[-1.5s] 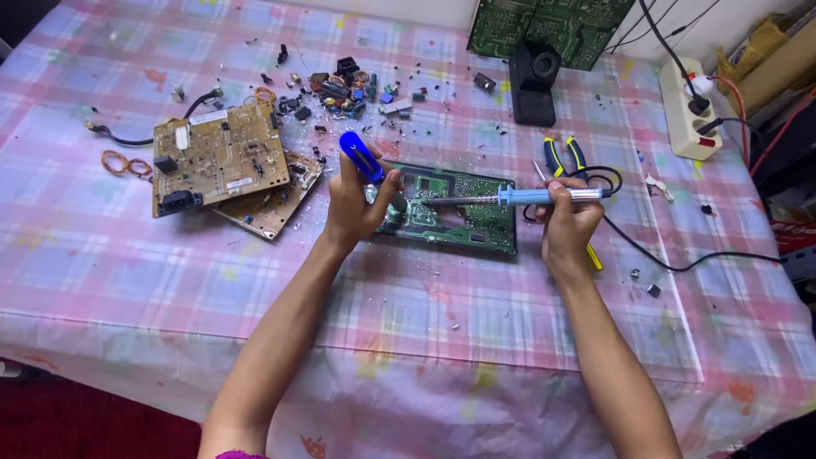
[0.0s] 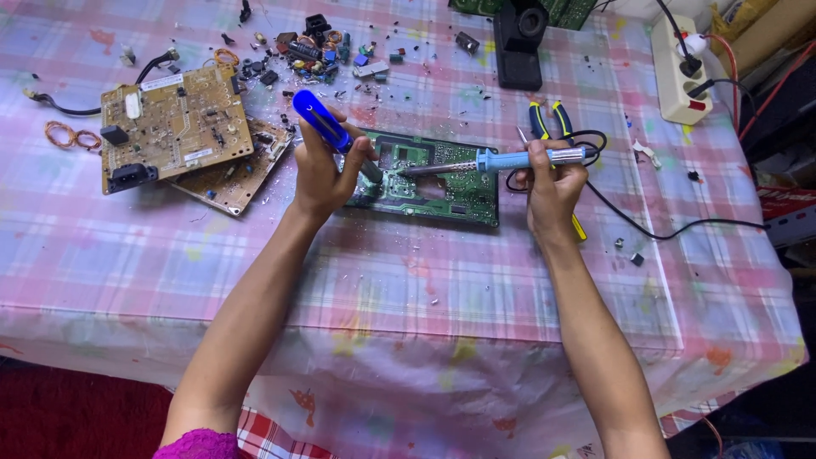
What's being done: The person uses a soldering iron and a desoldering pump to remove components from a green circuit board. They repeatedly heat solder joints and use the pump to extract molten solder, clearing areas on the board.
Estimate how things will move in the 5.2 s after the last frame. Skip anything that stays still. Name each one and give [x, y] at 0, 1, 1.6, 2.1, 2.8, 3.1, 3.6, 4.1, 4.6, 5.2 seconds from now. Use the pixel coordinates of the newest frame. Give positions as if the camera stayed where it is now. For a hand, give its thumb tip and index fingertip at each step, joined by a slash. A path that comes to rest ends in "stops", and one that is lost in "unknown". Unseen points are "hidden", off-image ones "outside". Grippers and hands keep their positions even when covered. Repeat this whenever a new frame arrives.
light blue soldering iron: [495, 162] [498, 166] [490, 166] [495, 165] [501, 164] [513, 158] [511, 160] [519, 158] [521, 155] [502, 162]
left hand: [365, 139]/[348, 122] [365, 140]/[345, 122] [360, 135]/[345, 115] [362, 141]/[343, 119] [362, 139]/[346, 117] [360, 138]/[345, 114] [367, 135]/[349, 110] [367, 139]/[351, 114] [368, 137]/[351, 113] [351, 129]/[331, 110]
right hand: [533, 142]/[531, 147] [541, 142]/[536, 148] [526, 143]/[522, 151] [535, 141]/[532, 151] [543, 138]/[534, 149] [560, 137]/[548, 146] [555, 140]/[546, 149] [567, 136]/[557, 146] [572, 135]/[560, 144] [550, 139]/[540, 149]

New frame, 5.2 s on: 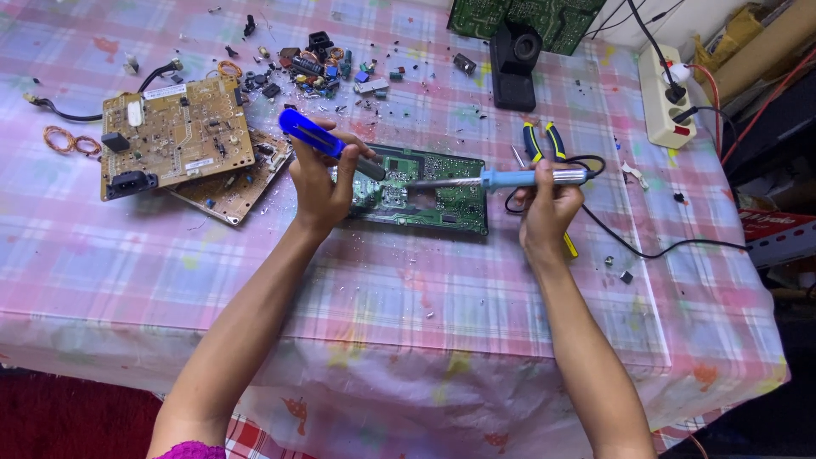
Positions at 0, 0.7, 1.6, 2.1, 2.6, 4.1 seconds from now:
left hand: [354, 145]/[335, 126] [366, 155]/[352, 137] [366, 154]/[352, 134] [365, 157]/[349, 139] stops

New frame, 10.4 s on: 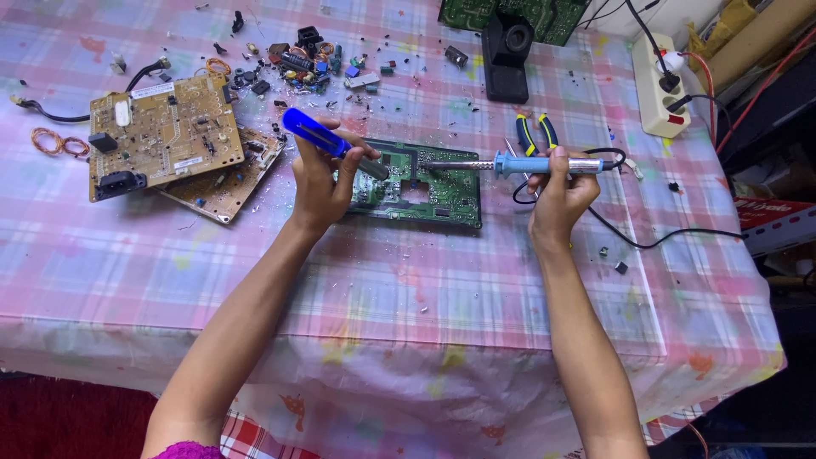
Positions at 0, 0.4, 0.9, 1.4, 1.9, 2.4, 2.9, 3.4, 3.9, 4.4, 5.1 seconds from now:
light blue soldering iron: [511, 164] [507, 167] [500, 169] [500, 168] [504, 168] [490, 172] [490, 171] [515, 163] stops
right hand: [560, 147]/[550, 155] [554, 150]/[545, 156] [545, 149]/[537, 157] [545, 148]/[536, 156] [549, 148]/[540, 157] [533, 152]/[526, 161] [533, 152]/[525, 160] [563, 148]/[554, 154] stops

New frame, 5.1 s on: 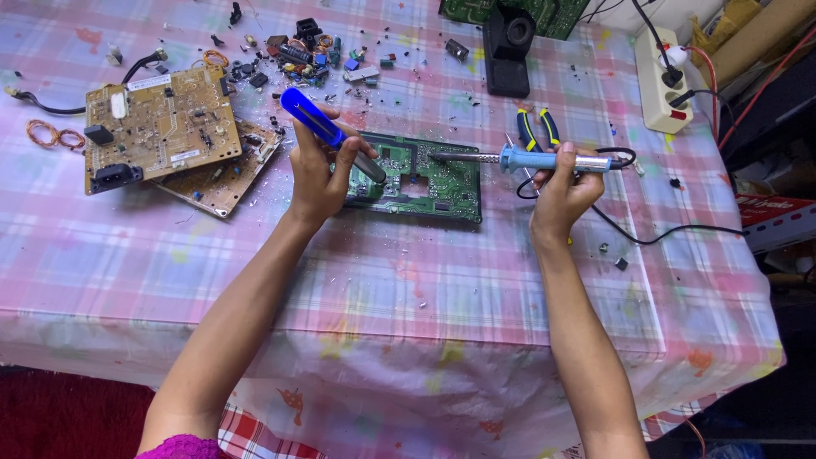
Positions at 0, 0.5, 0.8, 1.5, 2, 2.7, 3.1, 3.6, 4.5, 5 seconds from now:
light blue soldering iron: [516, 158] [513, 157] [518, 158] [488, 169] stops
blue desoldering pump: [333, 135] [331, 133] [331, 133] [326, 134] [328, 141] [334, 138] [322, 137] [329, 137] [318, 129] [324, 140]
left hand: [355, 137]/[338, 118] [354, 135]/[337, 116] [353, 136]/[336, 117] [349, 138]/[331, 118] [353, 144]/[334, 123] [359, 143]/[342, 122] [347, 140]/[328, 119] [353, 141]/[336, 121] [333, 129]/[321, 109] [343, 139]/[325, 120]
right hand: [569, 142]/[557, 149] [564, 142]/[552, 148] [571, 145]/[560, 149] [535, 148]/[523, 157] [536, 150]/[526, 159] [529, 149]/[519, 156] stops

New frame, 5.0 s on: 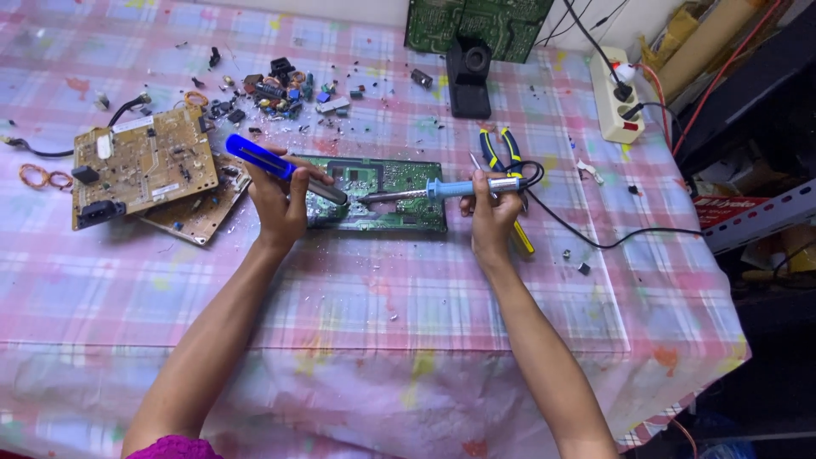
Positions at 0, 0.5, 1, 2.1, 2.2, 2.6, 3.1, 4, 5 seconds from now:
light blue soldering iron: [445, 189] [444, 187] [457, 195] [478, 199] [477, 197] [495, 189] [492, 171] [484, 184] [484, 184]
blue desoldering pump: [287, 170] [288, 165] [289, 159] [289, 166] [289, 163] [298, 166] [292, 164] [339, 154] [344, 176]
green circuit board with cutout: [374, 195] [374, 195] [371, 197] [381, 228] [380, 228] [381, 227] [370, 224] stops
left hand: [303, 168]/[287, 151] [311, 166]/[293, 151] [311, 160]/[294, 144] [311, 168]/[293, 149] [310, 166]/[291, 146] [321, 169]/[303, 149] [315, 166]/[296, 146] [356, 161]/[346, 136] [368, 187]/[352, 166]
right hand: [478, 168]/[471, 179] [479, 165]/[471, 176] [499, 166]/[489, 179] [523, 166]/[513, 179] [523, 165]/[515, 179] [551, 165]/[537, 176] [534, 143]/[523, 157] [520, 159]/[515, 168] [522, 159]/[517, 170]

